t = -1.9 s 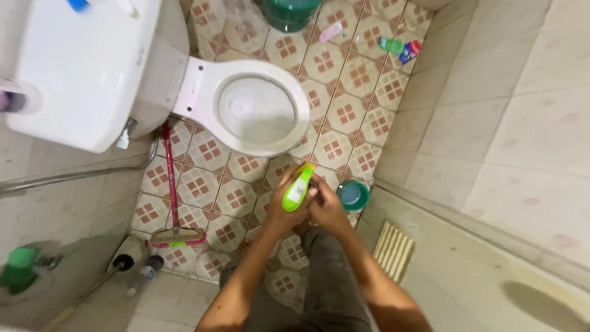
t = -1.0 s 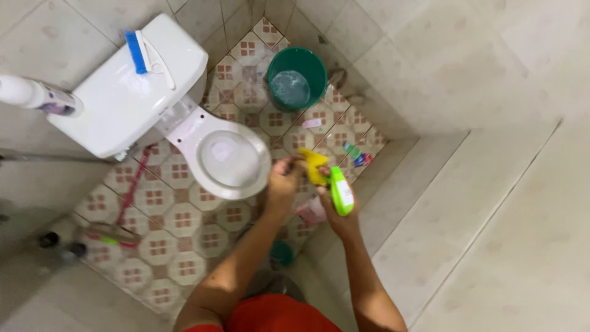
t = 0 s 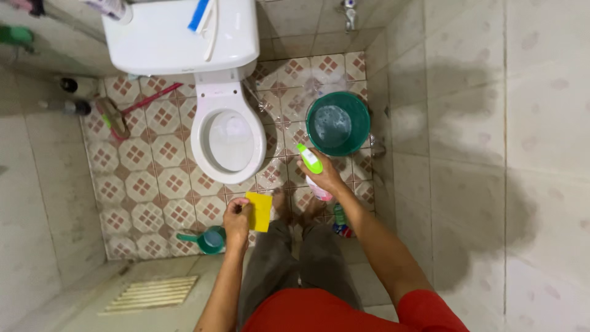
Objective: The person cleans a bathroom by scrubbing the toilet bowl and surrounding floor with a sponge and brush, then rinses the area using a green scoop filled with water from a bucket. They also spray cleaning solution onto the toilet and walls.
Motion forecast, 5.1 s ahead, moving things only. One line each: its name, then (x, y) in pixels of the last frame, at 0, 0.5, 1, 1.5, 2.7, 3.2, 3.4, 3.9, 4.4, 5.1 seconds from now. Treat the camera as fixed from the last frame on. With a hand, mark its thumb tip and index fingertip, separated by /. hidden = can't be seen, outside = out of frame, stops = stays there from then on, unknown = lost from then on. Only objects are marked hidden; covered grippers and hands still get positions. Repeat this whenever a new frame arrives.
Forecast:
spray bottle with green trigger head: (314, 170) (325, 156) (340, 140) (332, 122) (331, 167) (334, 173) (335, 168) (338, 154) (341, 126) (339, 108)
yellow sponge: (258, 211) (265, 212) (302, 209) (310, 208) (317, 207) (321, 204) (321, 204) (320, 203) (318, 200) (317, 197)
left hand: (250, 205)/(248, 202) (256, 208)/(254, 206) (292, 205)/(290, 203) (300, 205)/(300, 203) (308, 203)/(306, 201) (311, 201)/(310, 199) (311, 201)/(311, 199) (310, 200)/(310, 197) (309, 198)/(308, 195) (308, 196)/(308, 192)
right hand: (298, 164)/(302, 154) (311, 150)/(312, 141) (326, 139)/(325, 129) (319, 118)/(317, 111) (325, 171)/(321, 160) (327, 177)/(321, 168) (329, 171)/(326, 162) (325, 151)/(324, 144) (326, 118)/(323, 114) (324, 98)/(321, 98)

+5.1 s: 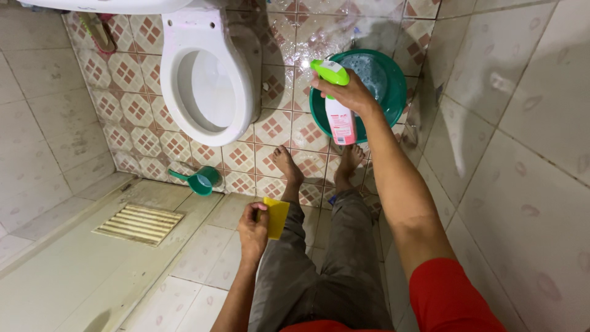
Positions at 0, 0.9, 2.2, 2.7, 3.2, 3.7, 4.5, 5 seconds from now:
spray bottle with green trigger head: (336, 101) (334, 112) (313, 123) (304, 109) (301, 117) (299, 119) (265, 149) (290, 143)
yellow sponge: (276, 218) (277, 217) (271, 221) (263, 222) (267, 219) (249, 202) (203, 198) (210, 202)
left hand: (264, 213)/(265, 208) (266, 211)/(266, 208) (260, 214)/(260, 212) (252, 216)/(252, 213) (256, 214)/(256, 210) (238, 193)/(238, 190) (192, 187)/(194, 185) (199, 192)/(202, 188)
right hand: (314, 82)/(314, 76) (313, 95)/(315, 87) (297, 119)/(303, 105) (290, 110)/(295, 97) (291, 119)/(290, 100) (289, 115)/(293, 103) (252, 141)/(264, 131) (278, 136)/(291, 129)

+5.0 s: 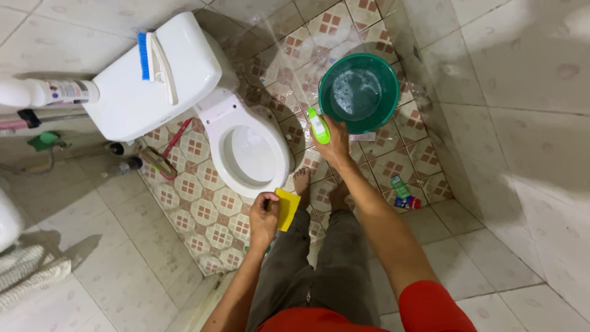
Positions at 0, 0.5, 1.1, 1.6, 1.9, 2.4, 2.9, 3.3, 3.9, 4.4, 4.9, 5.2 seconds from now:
spray bottle with green trigger head: (320, 130) (316, 140) (323, 149) (329, 146) (325, 143) (323, 137) (335, 136) (345, 140) (324, 157) (314, 165) (312, 171) (318, 170)
yellow sponge: (287, 208) (268, 211) (261, 212) (264, 213) (265, 213) (264, 211) (265, 211) (266, 210) (267, 210) (269, 212) stops
left hand: (276, 204)/(276, 200) (260, 203)/(260, 201) (252, 205)/(254, 202) (255, 206)/(257, 203) (256, 206)/(259, 203) (256, 203)/(257, 201) (257, 203)/(258, 201) (258, 202)/(259, 200) (260, 201)/(262, 199) (260, 203)/(262, 201) (261, 206)/(262, 204) (262, 207)/(263, 206)
right hand: (309, 130)/(316, 120) (303, 136)/(313, 127) (313, 136)/(321, 129) (316, 135)/(326, 129) (311, 135)/(322, 127) (310, 128)/(320, 124) (326, 121)/(337, 113) (339, 121)/(347, 116) (316, 142)/(322, 134) (302, 154)/(310, 148) (300, 166)/(308, 154) (307, 164)/(316, 158)

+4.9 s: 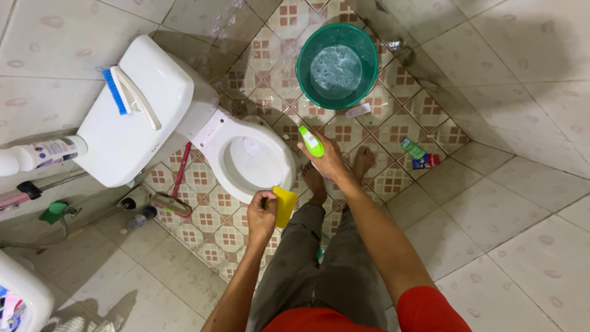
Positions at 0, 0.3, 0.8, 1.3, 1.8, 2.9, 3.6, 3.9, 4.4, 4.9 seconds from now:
spray bottle with green trigger head: (313, 147) (320, 145) (325, 143) (339, 133) (348, 121) (341, 114) (295, 145) (300, 154) (303, 162) (313, 143)
right hand: (300, 145)/(304, 131) (306, 142)/(314, 135) (312, 140)/(318, 127) (326, 123)/(332, 114) (337, 107)/(343, 100) (330, 99)/(335, 94) (281, 145)/(286, 132) (288, 155)/(294, 145) (288, 160)/(292, 148) (301, 139)/(306, 132)

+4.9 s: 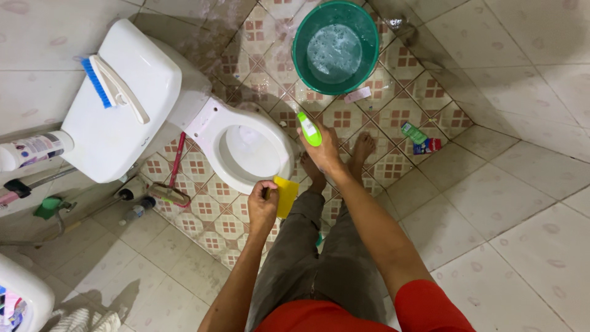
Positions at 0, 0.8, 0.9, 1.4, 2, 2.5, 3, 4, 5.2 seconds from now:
spray bottle with green trigger head: (311, 135) (334, 120) (334, 119) (335, 118) (319, 101) (308, 83) (321, 77) (340, 110) (346, 122)
yellow sponge: (286, 196) (285, 195) (285, 195) (292, 203) (330, 158) (331, 147) (307, 155) (267, 207) (267, 200)
left hand: (275, 190)/(276, 188) (274, 190)/(275, 186) (274, 190)/(275, 186) (288, 179)/(287, 175) (336, 135)/(323, 115) (334, 121)/(321, 97) (309, 130)/(293, 108) (256, 186)/(262, 183) (258, 179)/(263, 176)
right hand: (298, 131)/(303, 124) (321, 104)/(327, 96) (321, 105)/(327, 98) (323, 105)/(332, 91) (302, 88)/(316, 84) (291, 68)/(302, 64) (304, 55)/(312, 48) (325, 91)/(332, 85) (335, 107)/(344, 94)

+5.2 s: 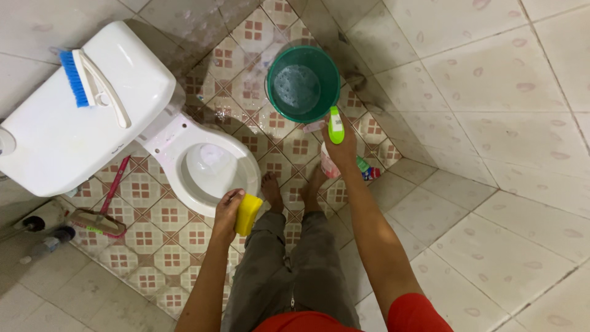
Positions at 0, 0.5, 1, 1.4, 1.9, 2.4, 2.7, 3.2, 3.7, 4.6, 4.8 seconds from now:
spray bottle with green trigger head: (333, 140) (342, 138) (361, 157) (381, 184) (358, 198) (329, 213) (346, 216) (377, 225) (397, 226) (419, 260) (420, 264)
yellow sponge: (248, 214) (258, 217) (227, 246) (210, 304) (179, 309) (144, 304) (140, 293) (139, 281) (141, 286) (145, 289) (146, 290)
left hand: (241, 192)/(243, 190) (252, 195)/(252, 193) (219, 227)/(221, 223) (201, 282)/(204, 281) (172, 287)/(180, 286) (144, 277)/(154, 275) (136, 269)/(147, 268) (136, 258)/(144, 258) (139, 263)/(151, 263) (146, 267)/(154, 266) (146, 268)/(153, 267)
right hand: (324, 127)/(331, 117) (332, 125)/(340, 116) (351, 139)/(359, 136) (372, 164)/(378, 165) (346, 177)/(355, 172) (319, 192)/(333, 179) (342, 190)/(353, 186) (381, 197)/(391, 194) (408, 197)/(410, 203) (434, 236)/(439, 239) (437, 240)/(439, 242)

